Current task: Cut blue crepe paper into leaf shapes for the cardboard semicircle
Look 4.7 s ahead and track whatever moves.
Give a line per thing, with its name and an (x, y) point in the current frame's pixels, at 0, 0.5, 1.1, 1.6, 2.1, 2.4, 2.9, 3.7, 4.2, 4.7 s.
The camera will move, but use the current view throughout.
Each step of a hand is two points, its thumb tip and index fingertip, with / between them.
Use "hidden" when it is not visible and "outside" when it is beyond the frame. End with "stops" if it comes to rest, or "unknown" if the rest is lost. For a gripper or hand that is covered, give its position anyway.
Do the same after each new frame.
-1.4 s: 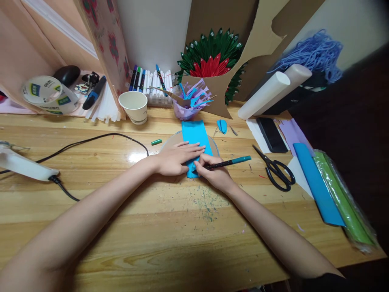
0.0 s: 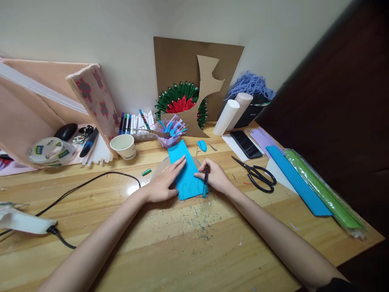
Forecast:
folded blue crepe paper sheet: (187, 170) (209, 157) (220, 153) (214, 155) (215, 154) (209, 156) (203, 151) (209, 150) (208, 150) (211, 153)
black and teal marker pen: (206, 180) (240, 185) (251, 183) (246, 185) (247, 187) (241, 187) (239, 178) stops
left hand: (180, 189)/(187, 161) (212, 177)/(207, 180) (219, 171)/(216, 176) (211, 175)/(204, 181) (213, 176)/(208, 175) (214, 179)/(208, 175) (212, 171)/(206, 167) (213, 171)/(206, 170) (212, 172)/(207, 172) (216, 174)/(213, 181)
right hand: (195, 174)/(203, 171) (219, 169)/(231, 168) (229, 166)/(237, 166) (216, 173)/(233, 172) (217, 173)/(233, 173) (216, 174)/(229, 173) (231, 164)/(225, 164) (221, 175)/(221, 181) (218, 177)/(222, 181) (221, 178)/(225, 179)

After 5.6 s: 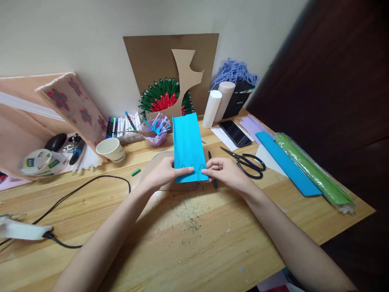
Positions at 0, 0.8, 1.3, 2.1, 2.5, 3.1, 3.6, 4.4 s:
folded blue crepe paper sheet: (189, 148) (181, 124) (168, 116) (175, 121) (175, 122) (175, 122) (175, 121) (181, 126)
black scissors: (244, 161) (239, 159) (220, 161) (216, 172) (215, 172) (214, 171) (213, 172) (211, 173)
left hand: (195, 169)/(193, 167) (195, 143)/(189, 140) (188, 135)/(183, 135) (193, 141)/(188, 140) (193, 141)/(188, 140) (192, 142)/(187, 140) (189, 141)/(185, 136) (192, 147)/(188, 143)
right hand: (200, 174)/(207, 172) (244, 165)/(243, 159) (236, 156)/(207, 164) (231, 168)/(203, 180) (231, 169)/(203, 181) (228, 171)/(204, 180) (219, 177)/(208, 182) (221, 177)/(205, 183)

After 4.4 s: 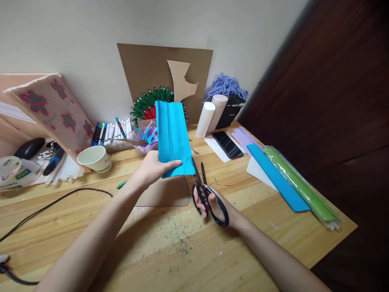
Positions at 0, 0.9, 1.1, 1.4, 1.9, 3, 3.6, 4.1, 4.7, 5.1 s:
folded blue crepe paper sheet: (174, 138) (178, 144) (178, 144) (179, 145) (185, 145) (198, 169) (197, 174) (199, 178) (198, 183) (194, 185)
black scissors: (204, 191) (203, 192) (202, 192) (203, 193) (203, 195) (202, 207) (202, 208) (201, 210) (199, 213) (199, 214)
left hand: (184, 161)/(180, 156) (183, 167)/(180, 163) (182, 168)/(179, 162) (180, 168)/(174, 168) (177, 160)/(168, 167) (176, 171)/(159, 172) (176, 174)/(157, 173) (179, 178)/(164, 179) (177, 181)/(164, 180) (175, 182)/(158, 179)
right hand: (214, 197)/(197, 200) (211, 196)/(195, 203) (204, 199)/(197, 202) (206, 199)/(199, 203) (208, 201)/(200, 205) (213, 215)/(205, 219) (219, 211)/(204, 226) (215, 216)/(205, 225) (211, 215)/(199, 229) (196, 212)/(200, 234)

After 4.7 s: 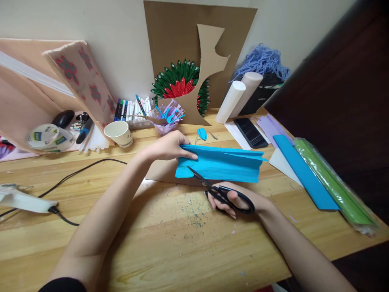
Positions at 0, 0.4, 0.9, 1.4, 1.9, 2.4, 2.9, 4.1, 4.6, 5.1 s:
folded blue crepe paper sheet: (220, 164) (217, 165) (218, 158) (215, 158) (216, 160) (213, 162) (211, 149) (226, 136) (217, 140) (179, 107)
black scissors: (219, 191) (221, 192) (216, 182) (213, 183) (211, 185) (209, 184) (209, 179) (259, 148) (249, 152) (219, 175)
left hand: (198, 160)/(184, 158) (196, 160)/(179, 156) (196, 159)/(177, 153) (195, 161)/(176, 154) (195, 163)/(183, 160) (197, 163)/(179, 158) (193, 150)/(176, 149) (227, 156)/(218, 162) (222, 162)/(219, 161) (199, 131)/(194, 137)
right hand: (235, 195)/(216, 207) (221, 189)/(218, 210) (215, 178)/(219, 200) (215, 183)/(223, 199) (218, 188)/(223, 198) (215, 185)/(220, 199) (214, 185)/(219, 193) (229, 150)/(240, 152) (224, 156)/(235, 155) (228, 162)/(204, 178)

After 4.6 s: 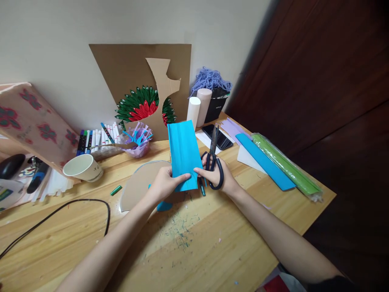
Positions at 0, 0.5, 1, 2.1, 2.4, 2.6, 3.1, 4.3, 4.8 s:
folded blue crepe paper sheet: (185, 155) (141, 133) (146, 136) (148, 138) (148, 137) (150, 138) (152, 137) (163, 145) (160, 144)
black scissors: (213, 160) (190, 189) stops
left hand: (192, 175)/(191, 174) (164, 151)/(163, 157) (170, 155)/(169, 162) (171, 156)/(170, 166) (171, 156)/(169, 165) (170, 155)/(168, 161) (167, 156)/(164, 158) (171, 165)/(168, 166) (168, 165)/(166, 166)
right hand: (193, 169)/(204, 165) (194, 176)/(179, 195) (196, 181)/(180, 199) (196, 182)/(183, 198) (195, 184)/(185, 198) (193, 186)/(186, 198) (190, 191)/(189, 197) (196, 189)/(188, 202) (190, 194)/(189, 199)

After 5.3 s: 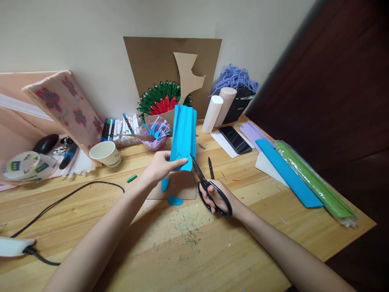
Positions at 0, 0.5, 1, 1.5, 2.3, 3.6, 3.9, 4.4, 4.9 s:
folded blue crepe paper sheet: (184, 137) (189, 141) (194, 143) (206, 157) (203, 164) (204, 170) (201, 170) (190, 175) (180, 174)
left hand: (191, 160)/(188, 161) (191, 166)/(188, 168) (189, 162)/(182, 166) (185, 155)/(181, 159) (188, 158)/(183, 161) (188, 165)/(183, 167) (188, 163)/(184, 164) (184, 156)/(179, 162) (178, 153)/(174, 158)
right hand: (210, 187)/(204, 196) (216, 186)/(202, 199) (209, 190)/(203, 198) (209, 196)/(203, 201) (216, 192)/(202, 202) (215, 197)/(205, 203) (213, 197)/(206, 200) (223, 190)/(203, 201) (206, 194)/(201, 192)

